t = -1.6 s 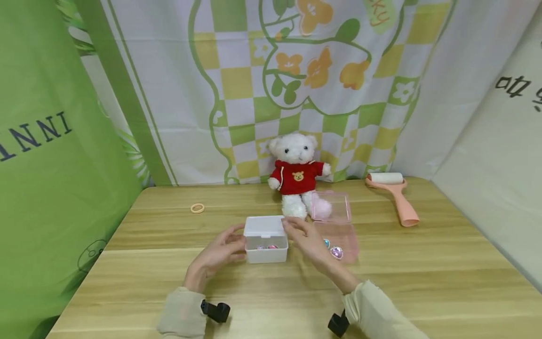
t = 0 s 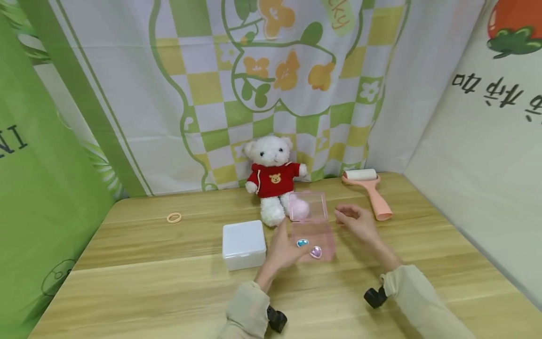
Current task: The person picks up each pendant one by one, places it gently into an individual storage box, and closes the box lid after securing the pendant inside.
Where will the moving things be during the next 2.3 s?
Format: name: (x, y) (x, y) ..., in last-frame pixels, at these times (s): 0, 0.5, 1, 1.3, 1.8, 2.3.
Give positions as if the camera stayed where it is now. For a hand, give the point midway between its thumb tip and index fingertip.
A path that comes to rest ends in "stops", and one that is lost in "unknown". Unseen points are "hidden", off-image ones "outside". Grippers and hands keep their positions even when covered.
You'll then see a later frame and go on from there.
right hand: (339, 208) (332, 206) (329, 204) (330, 204) (335, 221) (331, 235)

